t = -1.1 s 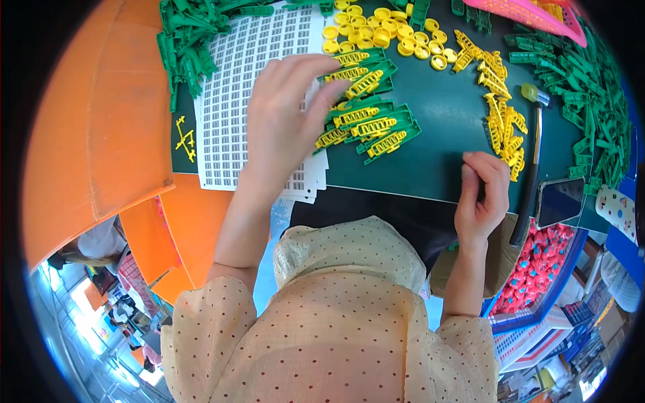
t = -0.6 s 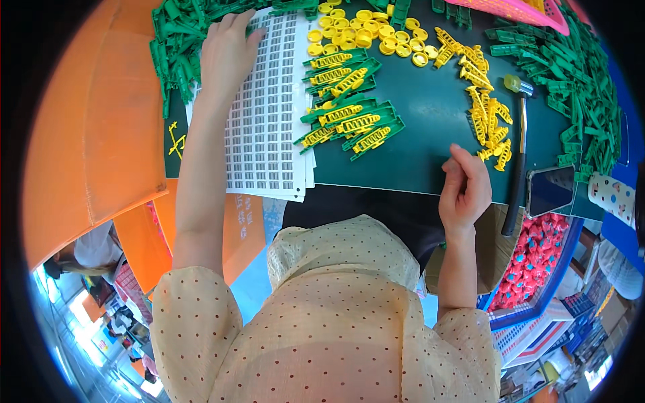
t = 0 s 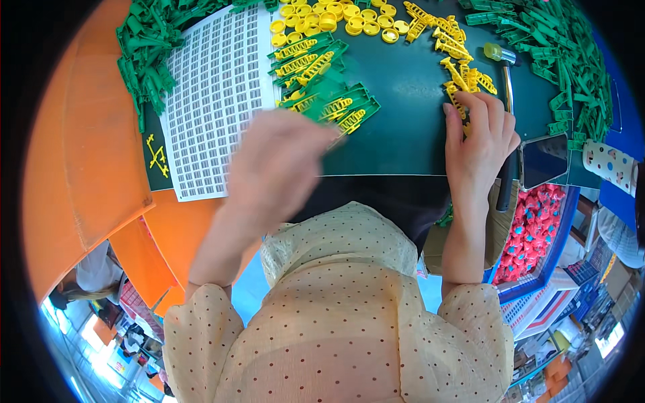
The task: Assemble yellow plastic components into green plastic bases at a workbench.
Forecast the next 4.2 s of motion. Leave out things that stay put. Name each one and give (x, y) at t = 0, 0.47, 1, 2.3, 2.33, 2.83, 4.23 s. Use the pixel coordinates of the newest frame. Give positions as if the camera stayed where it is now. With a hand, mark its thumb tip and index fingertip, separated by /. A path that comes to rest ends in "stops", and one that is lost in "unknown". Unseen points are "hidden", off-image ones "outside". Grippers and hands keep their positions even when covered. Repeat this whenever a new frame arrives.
green plastic base: (329, 91) (410, 141) (403, 141) (421, 125) (423, 127) (425, 157) hidden
yellow ladder-shaped plastic component: hidden (446, 102) (422, 183) (459, 135) (460, 135) (437, 145) (409, 155)
left hand: (307, 149)/(327, 131) (368, 169)/(391, 158) (389, 187)/(393, 168) (400, 166)/(420, 147) (404, 170)/(424, 151) (402, 159)/(416, 137) (386, 162)/(398, 153)
right hand: (451, 108)/(459, 96) (445, 110)/(445, 92) (407, 195)/(420, 169) (455, 151)/(463, 136) (456, 152)/(464, 136) (448, 161)/(450, 147) (418, 166)/(416, 151)

